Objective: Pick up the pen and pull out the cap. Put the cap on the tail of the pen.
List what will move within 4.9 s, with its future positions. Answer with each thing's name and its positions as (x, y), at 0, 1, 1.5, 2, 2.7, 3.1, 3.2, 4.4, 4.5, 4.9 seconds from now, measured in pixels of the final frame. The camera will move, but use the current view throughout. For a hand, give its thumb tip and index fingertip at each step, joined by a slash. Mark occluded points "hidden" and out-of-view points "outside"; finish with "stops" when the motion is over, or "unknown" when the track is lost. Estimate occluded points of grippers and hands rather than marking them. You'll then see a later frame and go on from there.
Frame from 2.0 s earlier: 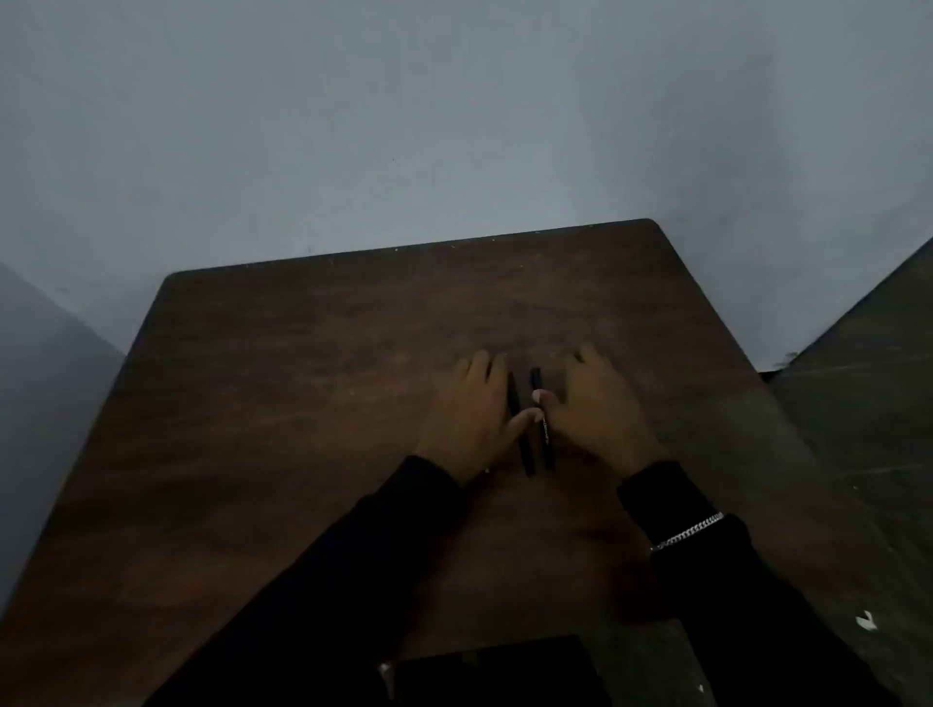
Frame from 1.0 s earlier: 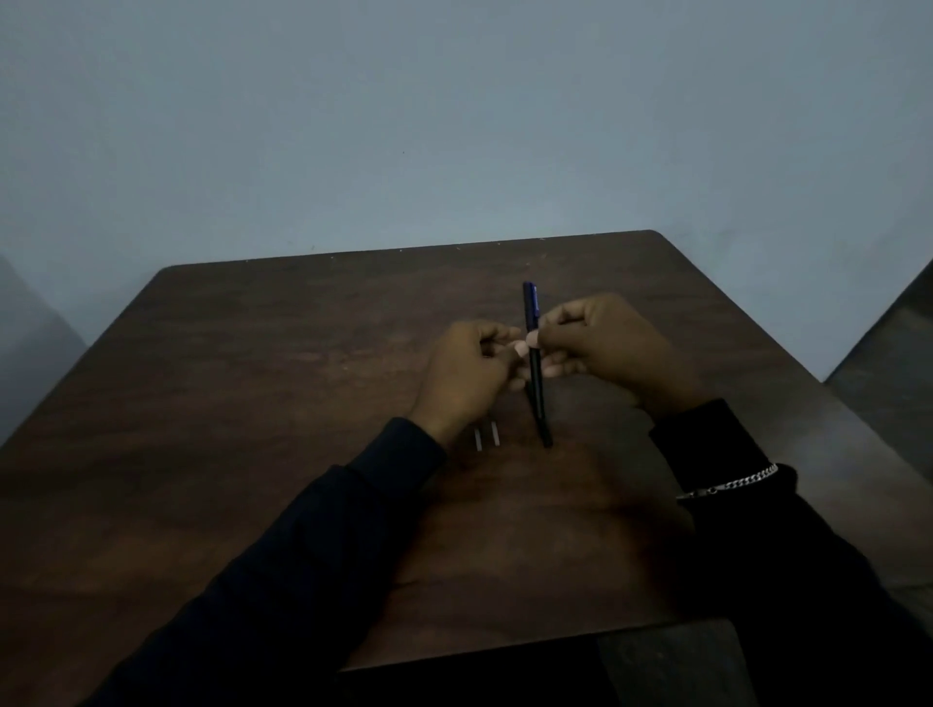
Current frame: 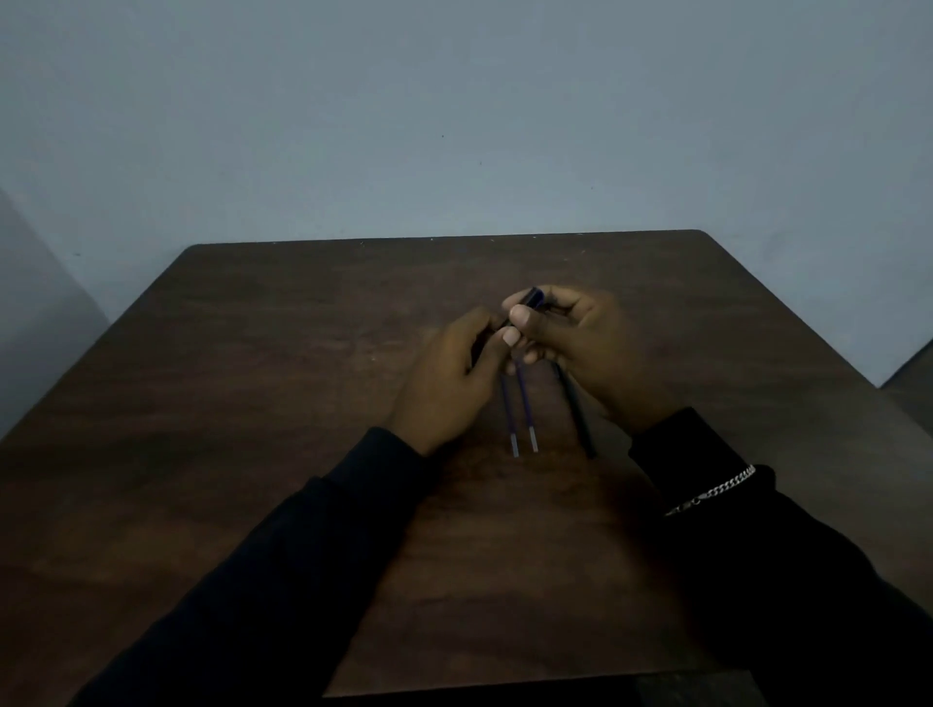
black pen barrel: (483, 346) (473, 349) (469, 343) (468, 345) (470, 348) (489, 366) (489, 367) (480, 364) stops
black pen cap: (531, 302) (585, 271) (597, 353) (594, 360) (602, 368) hidden hidden hidden hidden hidden
black pen grip with blue tip: hidden (506, 318) (500, 312) (500, 313) (502, 316) (530, 340) stops
left hand: (506, 326)/(510, 347) (501, 327)/(500, 348) (496, 318)/(491, 343) (498, 318)/(494, 340) (495, 324)/(494, 351) (516, 350)/(518, 356) (515, 353)/(518, 350) (509, 353)/(510, 364) (510, 353)/(509, 367) (510, 351)/(497, 373)
right hand: (516, 310)/(508, 306) (582, 265)/(568, 264) (582, 360)/(594, 354) (585, 364)/(601, 368) (606, 336)/(615, 363) (528, 308)/(549, 358) (525, 313)/(546, 365) (520, 330)/(523, 335) (521, 330)/(525, 346) (525, 336)/(521, 324)

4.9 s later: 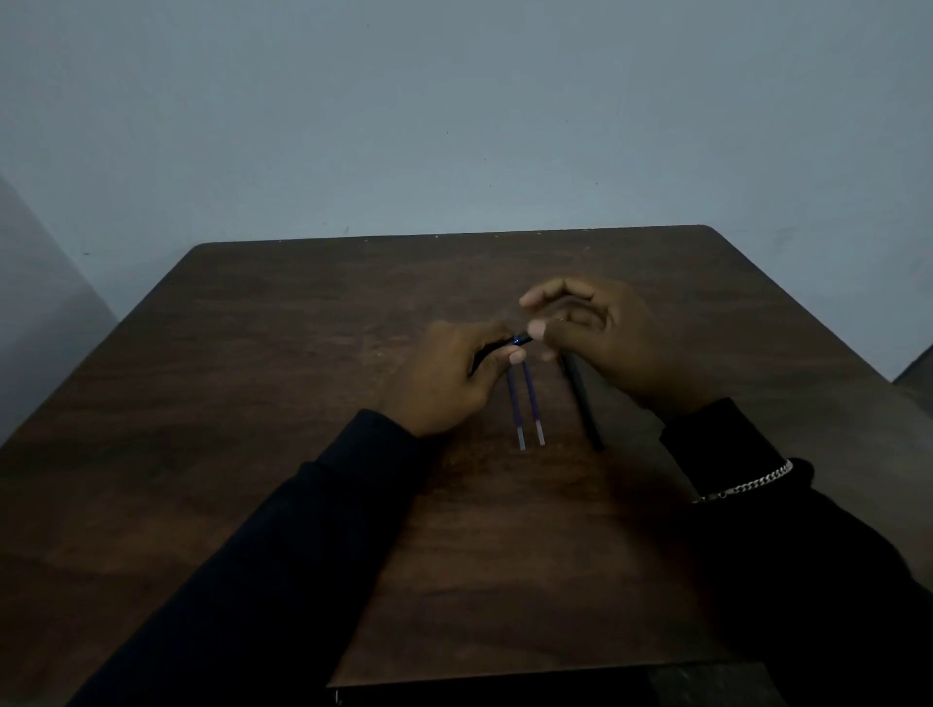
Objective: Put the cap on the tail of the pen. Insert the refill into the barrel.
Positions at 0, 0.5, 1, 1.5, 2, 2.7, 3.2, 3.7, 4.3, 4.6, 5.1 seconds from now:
black pen grip with blue tip: (534, 334) (543, 328) (544, 327) (544, 329) (544, 328) (547, 311) (634, 267) (630, 351) (622, 358) stops
left hand: (517, 343)/(503, 366) (516, 340)/(507, 359) (513, 343)/(500, 364) (515, 342)/(509, 361) (516, 343)/(509, 363) (510, 330)/(512, 348) (503, 325)/(501, 349) (500, 324)/(495, 350) (502, 325)/(496, 349) stops
right hand: (532, 328)/(528, 316) (534, 346)/(526, 330) (531, 331)/(530, 332) (528, 330)/(528, 335) (528, 325)/(530, 338) (541, 323)/(538, 304) (632, 261)/(629, 245) (626, 353)/(648, 358) (632, 342)/(641, 354) (632, 305)/(635, 327) (528, 322)/(523, 314)

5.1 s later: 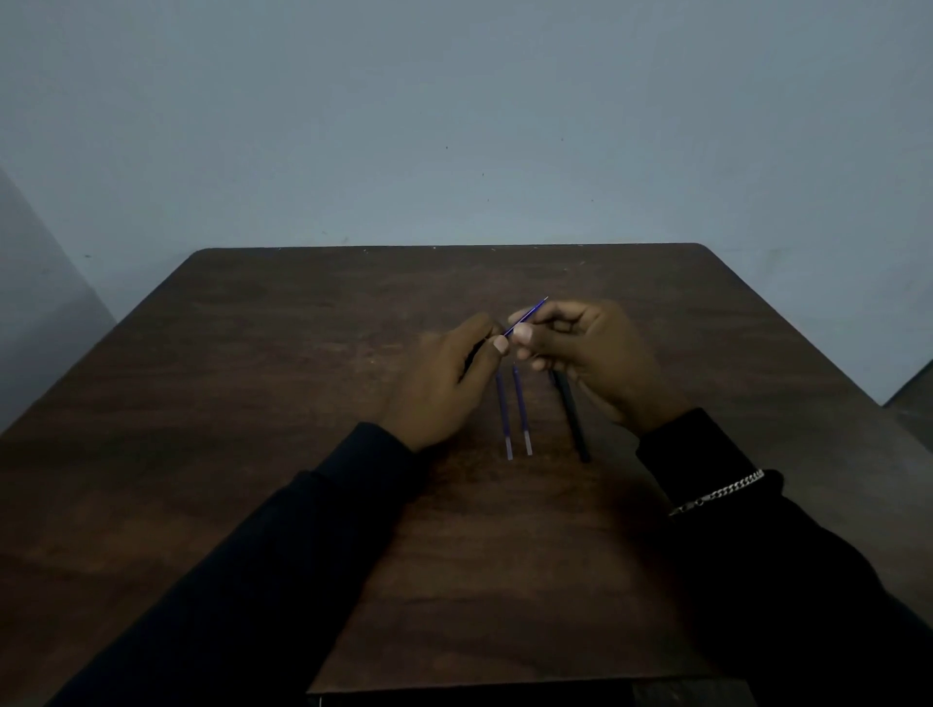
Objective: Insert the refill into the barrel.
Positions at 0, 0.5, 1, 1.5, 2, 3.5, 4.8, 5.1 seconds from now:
black pen barrel: (471, 357) (422, 361) (321, 362) (328, 359) (326, 362) (443, 362) (443, 369) (445, 370)
blue ink refill: (510, 331) (516, 291) (398, 386) (399, 401) (388, 378) stops
blue ink refill: (522, 411) (522, 411) (522, 411) (522, 411) hidden (525, 417) (498, 275) (473, 298)
left hand: (497, 336)/(490, 360) (442, 352)/(449, 364) (315, 347)/(343, 344) (325, 342)/(349, 343) (329, 345)/(353, 346) (442, 346)/(469, 353) (452, 349)/(479, 358) (453, 348)/(481, 354)
right hand: (516, 333)/(511, 325) (532, 263)/(531, 276) (397, 362)/(407, 351) (396, 370)/(400, 349) (390, 368)/(404, 371) (490, 391)/(511, 384) (501, 280)/(505, 264) (473, 309)/(474, 294)

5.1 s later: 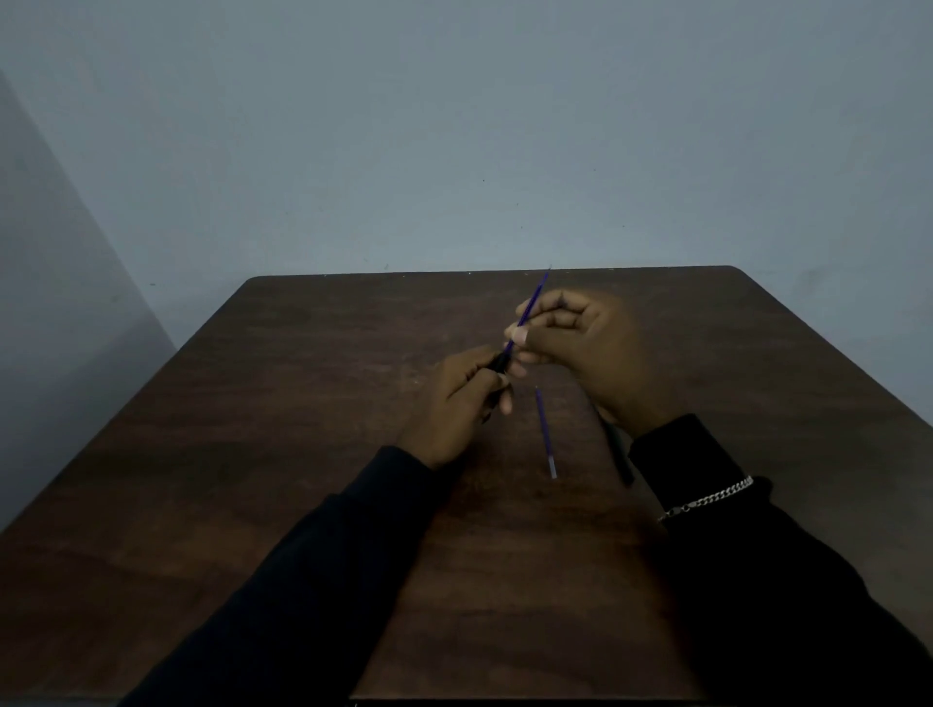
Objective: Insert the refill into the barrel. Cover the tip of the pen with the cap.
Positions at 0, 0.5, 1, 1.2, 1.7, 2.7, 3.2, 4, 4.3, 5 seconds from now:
black pen grip with blue tip: (647, 392) (647, 392) (647, 392) (647, 392) (647, 392) (657, 384) (578, 304) (569, 307) (567, 308) (535, 338)
blue ink refill: (522, 322) (511, 349) (514, 351) (521, 352) (530, 361) (531, 363) (526, 356) (527, 357) (527, 355) hidden
left hand: (499, 369)/(525, 375) (503, 370)/(517, 384) (509, 361)/(522, 378) (512, 360)/(529, 376) (519, 370)/(540, 386) (519, 372)/(542, 387) (515, 366)/(536, 381) stops
right hand: (518, 332)/(520, 318) (526, 331)/(523, 325) (526, 336)/(523, 335) (536, 335)/(532, 327) (652, 364)/(662, 370) (658, 377)/(676, 374) (581, 298)/(573, 296) (570, 301)/(564, 294) (568, 305)/(561, 296) (540, 338)/(534, 323)

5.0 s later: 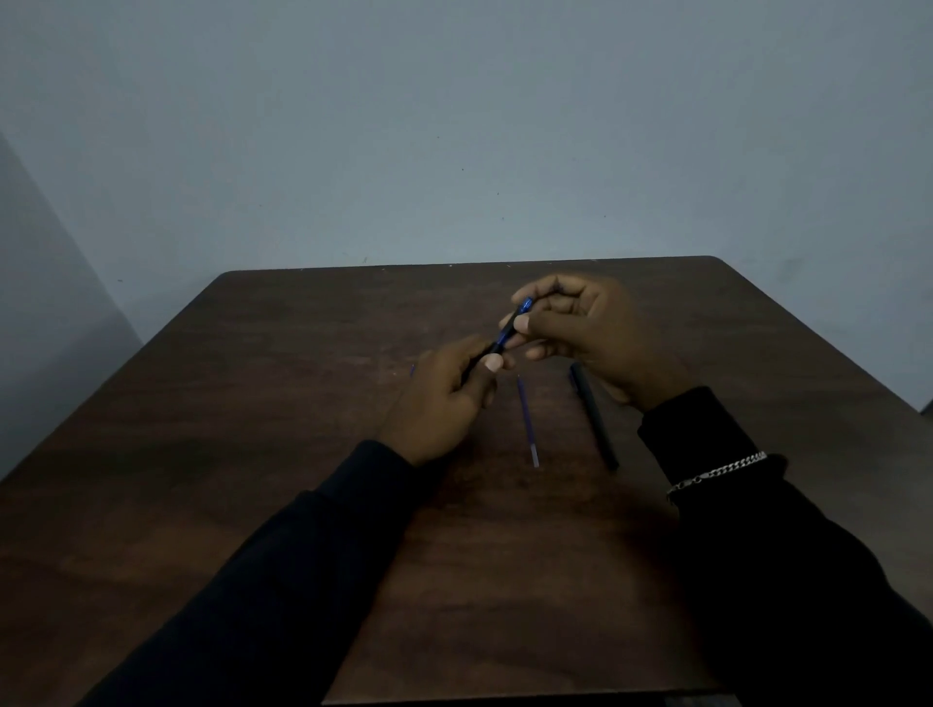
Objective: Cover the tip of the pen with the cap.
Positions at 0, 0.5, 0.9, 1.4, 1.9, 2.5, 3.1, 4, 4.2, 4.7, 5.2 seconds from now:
black pen cap: (620, 387) (620, 387) (620, 387) (620, 387) (620, 387) (620, 387) (620, 387) (620, 387) (618, 382) (616, 349) (551, 293)
left hand: (494, 352)/(511, 365) (495, 353)/(508, 368) (496, 356)/(494, 379) (495, 356)/(503, 371) (498, 358)/(499, 375) stops
right hand: (520, 321)/(514, 306) (522, 330)/(515, 318) (513, 325)/(517, 334) (517, 329)/(509, 316) (508, 307)/(535, 348) (510, 308)/(530, 344) (514, 317)/(515, 331) (583, 314)/(621, 339) (604, 381)/(625, 366) (600, 339)/(612, 349) (551, 288)/(551, 270)

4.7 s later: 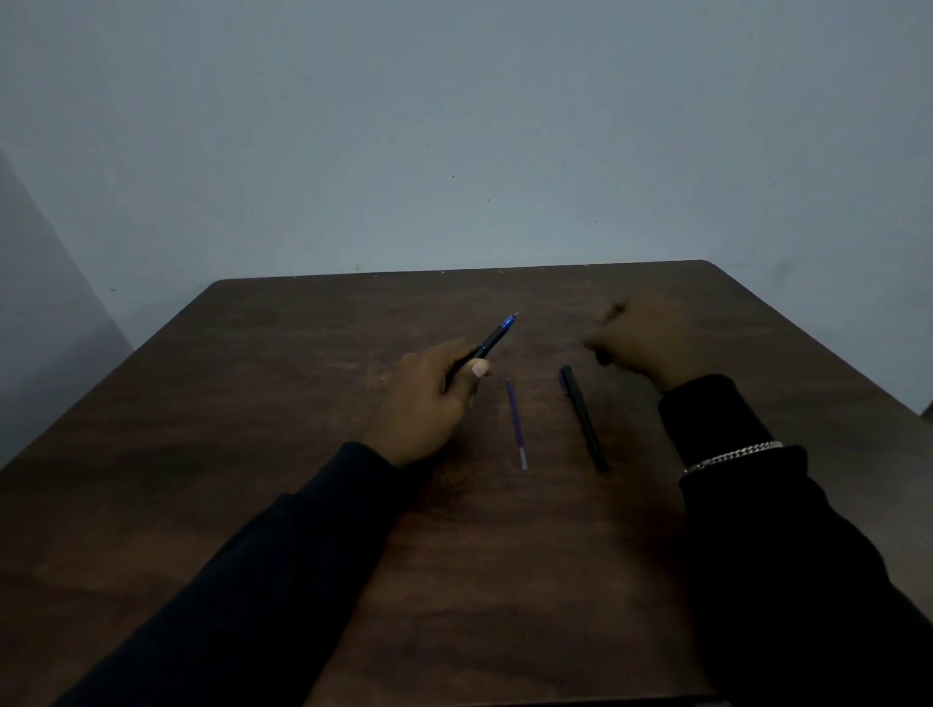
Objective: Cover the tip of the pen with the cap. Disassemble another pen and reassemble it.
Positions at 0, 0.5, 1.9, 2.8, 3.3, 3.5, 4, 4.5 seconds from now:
black pen barrel: (455, 372) (455, 370) (453, 374) (528, 346) (622, 371) (623, 381) (625, 405) (628, 430)
black pen cap: (604, 350) (534, 291) (498, 326) (563, 293) (621, 342) hidden hidden hidden
left hand: (487, 351)/(478, 377) (487, 350)/(481, 373) (481, 355)/(480, 382) (533, 342)/(515, 382) (635, 385)/(616, 378) (633, 392)/(626, 381) (626, 397)/(624, 406) (553, 386)/(552, 389)
right hand: (589, 340)/(601, 350) (537, 288)/(536, 270) (503, 326)/(507, 310) (558, 291)/(559, 278) (615, 363)/(632, 366) (636, 364)/(635, 376) (626, 370)/(639, 388) (591, 376)/(606, 389)

